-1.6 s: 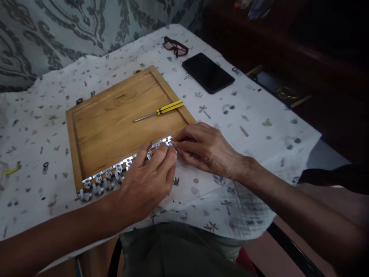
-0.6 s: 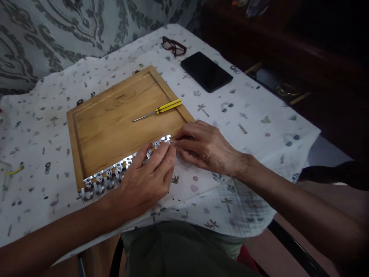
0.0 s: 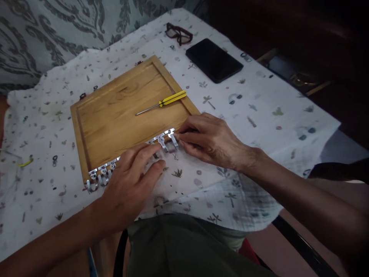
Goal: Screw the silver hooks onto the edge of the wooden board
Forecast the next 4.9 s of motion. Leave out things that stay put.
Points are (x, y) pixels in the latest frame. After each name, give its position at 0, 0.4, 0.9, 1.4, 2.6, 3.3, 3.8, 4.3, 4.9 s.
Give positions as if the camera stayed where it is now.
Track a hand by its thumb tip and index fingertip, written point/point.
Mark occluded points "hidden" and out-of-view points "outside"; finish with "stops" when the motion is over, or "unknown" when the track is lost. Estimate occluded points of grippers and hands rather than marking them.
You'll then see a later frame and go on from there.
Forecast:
silver hook rail: (115, 165) (130, 156) (131, 157) (132, 158) (138, 155) (138, 156) (136, 157) (134, 161) (134, 162)
left hand: (158, 169)/(161, 163) (160, 173)/(162, 172) (161, 175)/(164, 173) (166, 174)/(166, 181) (170, 129)/(169, 133) (173, 130)/(169, 131) (165, 120)/(163, 127) (151, 133)/(165, 132) (151, 133)/(167, 136)

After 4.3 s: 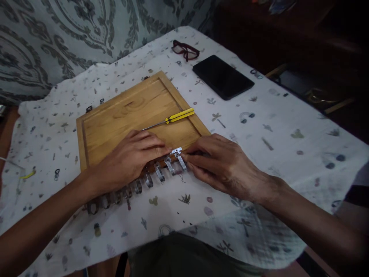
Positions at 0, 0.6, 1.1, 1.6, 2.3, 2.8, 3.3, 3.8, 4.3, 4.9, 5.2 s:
silver hook rail: (138, 185) (138, 185) (138, 185) (137, 185) (133, 186) (133, 186) (134, 185) (134, 185) (137, 184) (140, 190) (141, 191)
small dark screw: hidden hidden hidden hidden hidden hidden hidden (194, 182) (190, 169) (185, 154) (177, 154)
left hand: (157, 153)/(171, 152) (156, 153)/(174, 156) (157, 155)/(173, 151) (150, 152)/(172, 155) (150, 153)/(174, 154) (153, 153)/(174, 155) (153, 153)/(173, 155) (151, 152)/(173, 155) (149, 154)/(170, 157) (159, 159)/(167, 163) (159, 159)/(166, 164)
right hand: (188, 162)/(184, 162) (188, 161)/(183, 161) (188, 161)/(183, 160) (194, 168)/(187, 165) (175, 193)/(172, 177) (180, 200)/(179, 183) (173, 194)/(173, 179) (202, 189)/(197, 183) (203, 179)/(200, 183) (183, 152)/(185, 153) (180, 154)/(179, 155)

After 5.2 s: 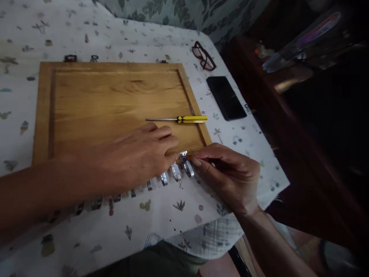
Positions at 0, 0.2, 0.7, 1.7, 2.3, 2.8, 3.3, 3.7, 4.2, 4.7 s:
silver hook rail: (131, 192) (133, 194) (167, 183) (134, 194) stops
left hand: (163, 158)/(166, 165) (164, 160)/(166, 166) (158, 179)/(162, 170) (156, 164)/(166, 165) (154, 164)/(166, 163) (155, 163)/(169, 162) (161, 161)/(168, 164) (157, 164)/(164, 167) (157, 164)/(163, 170) (155, 162)/(163, 166)
right hand: (190, 159)/(191, 159) (189, 160)/(188, 158) (191, 159)/(187, 159) (190, 161)/(185, 157) (190, 165)/(186, 159) (189, 164)/(182, 161) (189, 163)/(182, 160) (190, 164)/(183, 160) (190, 164)/(184, 160) (190, 165)/(183, 165)

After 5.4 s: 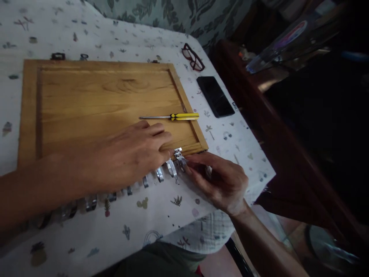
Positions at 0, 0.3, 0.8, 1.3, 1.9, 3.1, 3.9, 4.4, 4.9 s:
silver hook rail: (128, 190) (128, 189) (129, 189) (128, 188) (126, 179) (127, 180) (126, 182) (126, 179) (125, 183)
left hand: (155, 153)/(163, 160) (157, 152)/(163, 160) (157, 152)/(167, 157) (155, 152)/(164, 158) (155, 137)/(160, 154) (164, 153)/(169, 161) (157, 148)/(171, 157) (162, 145)/(173, 152) (157, 150)/(172, 155)
right hand: (186, 168)/(184, 161) (186, 168)/(183, 163) (194, 158)/(196, 135) (190, 159)/(196, 134) (191, 158)/(195, 135) (191, 158)/(194, 135) (191, 157)/(194, 135) stops

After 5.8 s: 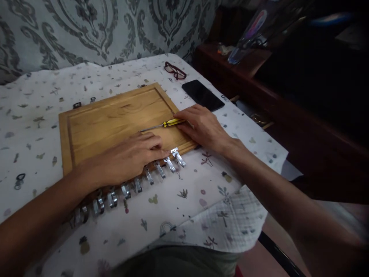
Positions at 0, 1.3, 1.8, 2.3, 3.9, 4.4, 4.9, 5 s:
yellow-handled screwdriver: (165, 124) hidden hidden hidden (201, 126) (198, 126) (194, 128) (194, 128)
left hand: (149, 153)/(168, 159) (144, 154)/(167, 160) (141, 156)/(170, 159) (143, 152)/(169, 159) unknown

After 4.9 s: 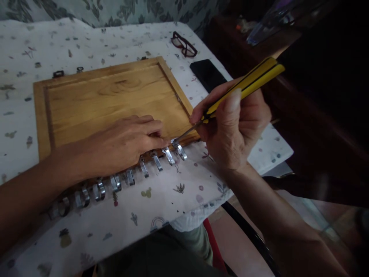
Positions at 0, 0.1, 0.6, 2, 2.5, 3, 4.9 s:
yellow-handled screwdriver: (214, 112) (215, 111) (213, 114) (207, 112) (206, 121) (209, 123) (202, 126)
right hand: (229, 88)/(207, 108) (229, 87)/(207, 108) (218, 97)/(201, 105) (215, 94)/(219, 93) (219, 105)/(210, 112) (219, 105)/(213, 110) (209, 116)/(225, 109)

